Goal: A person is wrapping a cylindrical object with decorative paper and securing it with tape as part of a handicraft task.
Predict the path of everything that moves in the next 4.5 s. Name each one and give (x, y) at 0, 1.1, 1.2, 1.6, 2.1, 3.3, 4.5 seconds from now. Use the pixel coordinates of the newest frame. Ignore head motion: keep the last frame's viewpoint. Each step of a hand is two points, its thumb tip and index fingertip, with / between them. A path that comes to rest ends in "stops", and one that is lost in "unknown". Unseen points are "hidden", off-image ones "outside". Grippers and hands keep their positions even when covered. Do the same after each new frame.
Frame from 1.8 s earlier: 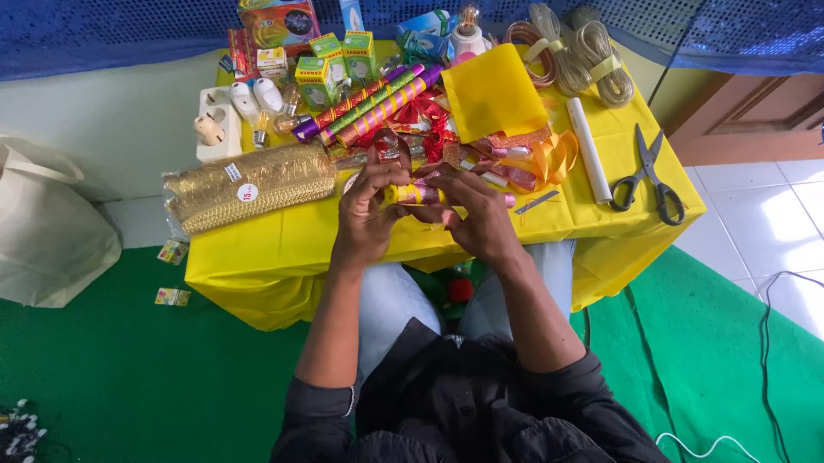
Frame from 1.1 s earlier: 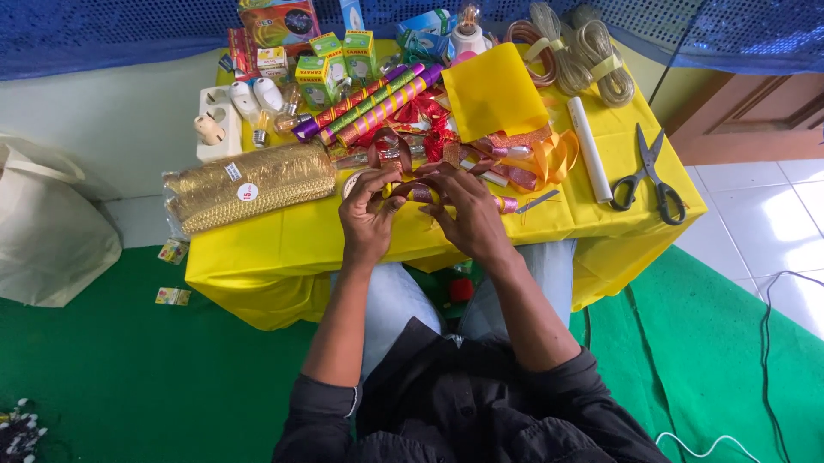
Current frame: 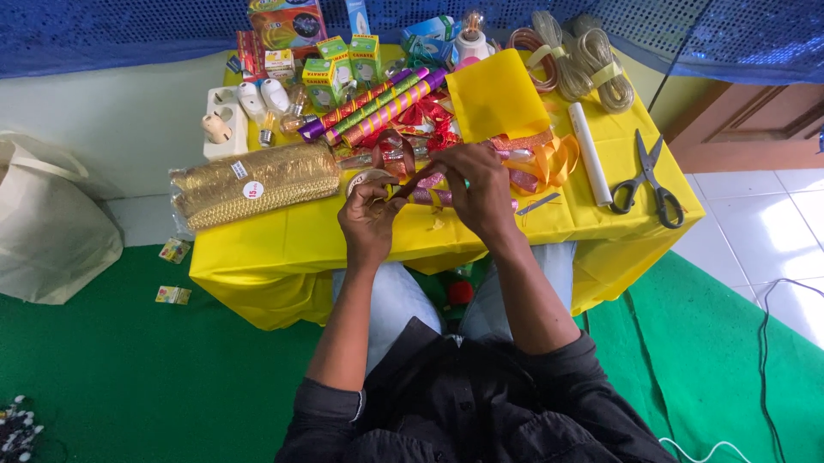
pink glitter tube with yellow spiral stripe: (451, 199) (455, 187) (463, 172) (466, 159) (466, 162) (472, 165) (470, 173)
dark maroon ribbon: (416, 179) (410, 177) (408, 167) (411, 160) (411, 163) (414, 157) (403, 147)
left hand: (401, 195)/(387, 196) (406, 184)/(390, 175) (411, 171)/(400, 157) (418, 168)/(413, 150) (418, 170)/(410, 158) (415, 165)/(409, 161) (411, 156)/(406, 150)
right hand: (440, 163)/(429, 158) (430, 195)/(428, 177) (437, 176)/(436, 161) (449, 165)/(444, 154) (447, 169)/(444, 157) (444, 170)/(442, 159) (438, 171)/(434, 161)

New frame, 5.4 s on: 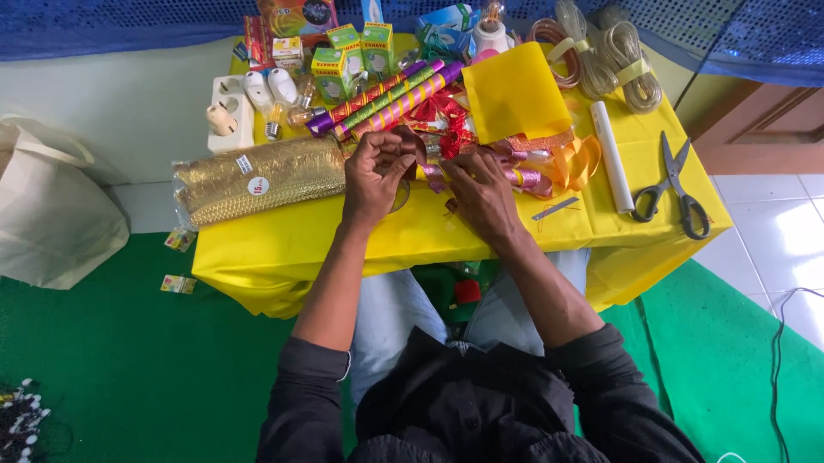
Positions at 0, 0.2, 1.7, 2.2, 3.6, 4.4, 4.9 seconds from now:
dark maroon ribbon: (411, 150) (411, 148) (415, 149) (411, 154) (412, 160) (431, 185) (418, 179)
left hand: (411, 155)/(399, 140) (408, 155)/(398, 141) (411, 162)/(397, 139) (413, 161)/(401, 143) (402, 170)/(394, 163) (425, 205)/(427, 199) (411, 198)/(416, 197)
right hand: (447, 176)/(440, 164) (447, 179)/(442, 162) (440, 185)/(424, 159) (449, 179)/(428, 153) (445, 178)/(428, 153) (464, 176)/(432, 151) (464, 171)/(432, 151)

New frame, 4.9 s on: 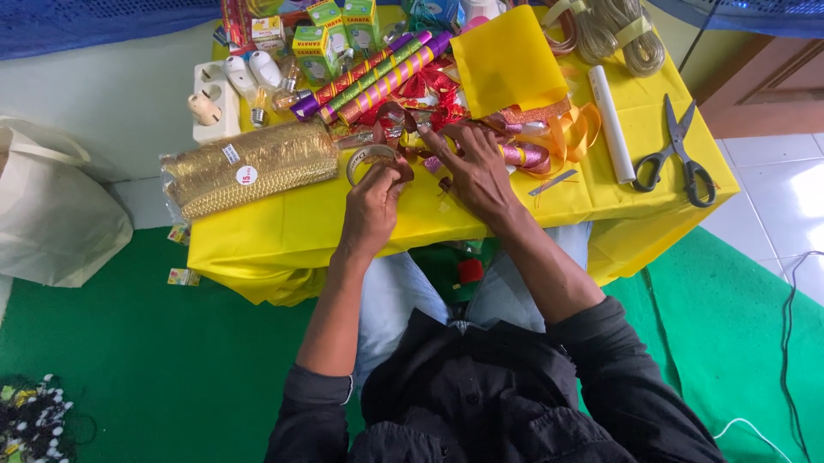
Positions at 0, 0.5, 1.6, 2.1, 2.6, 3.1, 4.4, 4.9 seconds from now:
dark maroon ribbon: (408, 159) (421, 184) (410, 133) (406, 131) (409, 133) (408, 123) (415, 167) (416, 163)
left hand: (402, 180)/(408, 179) (422, 197)/(425, 198) (416, 106)/(406, 111) (404, 102)/(409, 107) (408, 119)/(409, 110) (383, 106)/(383, 100) (424, 150)/(423, 131) (418, 144)/(419, 128)
right hand: (456, 149)/(420, 130) (457, 150)/(420, 132) (436, 162)/(414, 142) (429, 162)/(412, 141) (443, 158)/(422, 129) (467, 151)/(424, 127) (454, 147)/(430, 129) (451, 148)/(433, 129)

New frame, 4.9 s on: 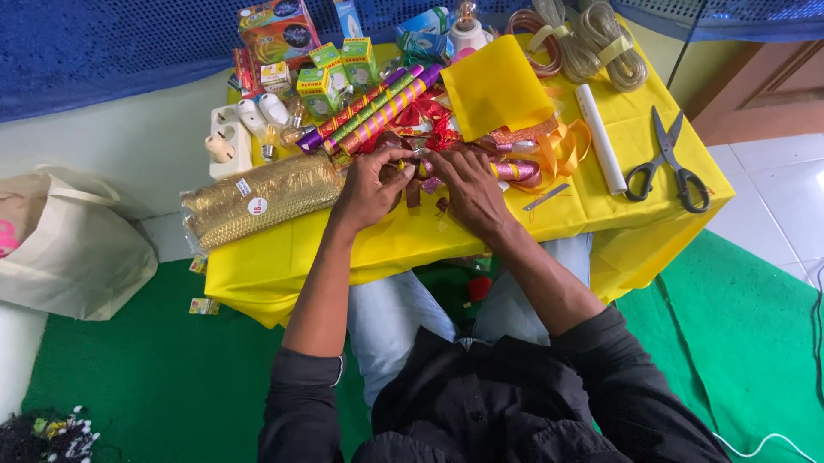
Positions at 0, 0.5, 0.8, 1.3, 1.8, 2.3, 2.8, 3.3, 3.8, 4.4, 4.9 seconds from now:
dark maroon ribbon: (413, 186) (417, 178) (418, 172) (417, 169) (420, 167) (413, 162) (403, 166) (402, 164) (404, 167) stops
left hand: (413, 168)/(414, 153) (413, 162)/(416, 155) (416, 169)/(420, 159) (417, 176)/(419, 158) (420, 173)/(417, 159) (402, 164)/(400, 152) (402, 167)/(390, 148) (405, 168)/(390, 162) (409, 173)/(383, 155) (409, 177)/(392, 161) (402, 177)/(395, 152)
right hand: (444, 171)/(425, 154) (426, 189)/(426, 165) (432, 184)/(425, 183) (430, 171)/(431, 173) (427, 172)/(429, 168) (434, 172)/(434, 157) (436, 184)/(435, 163) (445, 173)/(440, 159) (443, 176)/(442, 162) (441, 176)/(447, 168) (434, 183)/(438, 165)

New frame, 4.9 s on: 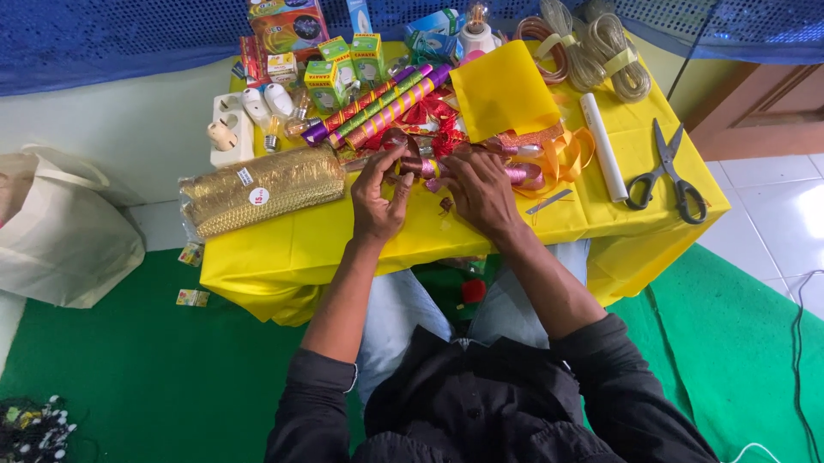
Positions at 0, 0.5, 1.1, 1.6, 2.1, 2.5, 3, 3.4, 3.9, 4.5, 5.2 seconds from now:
pink glitter tube with yellow spiral stripe: (465, 172) (466, 173) (463, 174) (464, 176) (466, 175) (463, 172) (462, 175) (451, 172) (451, 174) (451, 174) (425, 169)
dark maroon ribbon: (411, 166) (412, 165) (412, 164) (410, 165) (408, 166) (404, 164) (403, 165) (396, 160) (396, 160) (395, 162) (370, 150)
left hand: (408, 173)/(401, 146) (410, 173)/(404, 150) (408, 172)/(406, 151) (407, 172)/(405, 152) (409, 173)/(404, 155) (405, 173)/(395, 151) (408, 174)/(395, 152) (399, 171)/(382, 147) (401, 172)/(384, 149) (401, 173)/(389, 153) (371, 162)/(347, 139)

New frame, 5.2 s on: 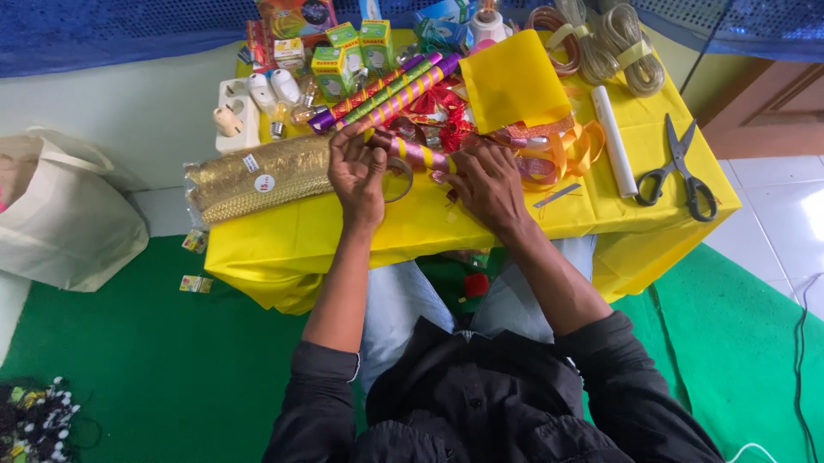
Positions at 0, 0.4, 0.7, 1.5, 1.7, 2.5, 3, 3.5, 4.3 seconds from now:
pink glitter tube with yellow spiral stripe: (436, 159) (441, 159) (442, 158) (433, 157) (431, 156) (426, 156) (422, 158) (422, 159) (417, 150)
dark maroon ribbon: (381, 139) (387, 138) (388, 139) (379, 135) (378, 137) (372, 137) (371, 139) (368, 137) (361, 131)
left hand: (382, 151)/(358, 127) (390, 148)/(376, 139) (391, 149)/(377, 139) (376, 145)/(365, 133) (376, 146)/(365, 131) (368, 143)/(357, 124) (369, 144)/(359, 125) (368, 146)/(359, 125) (360, 142)/(350, 115)
right hand: (441, 176)/(453, 158) (446, 172)/(461, 156) (449, 168)/(463, 158) (446, 173)/(454, 156) (446, 171)/(455, 156) (441, 177)/(451, 157) (445, 173)/(454, 162) (440, 180)/(453, 159) (458, 169)/(463, 143)

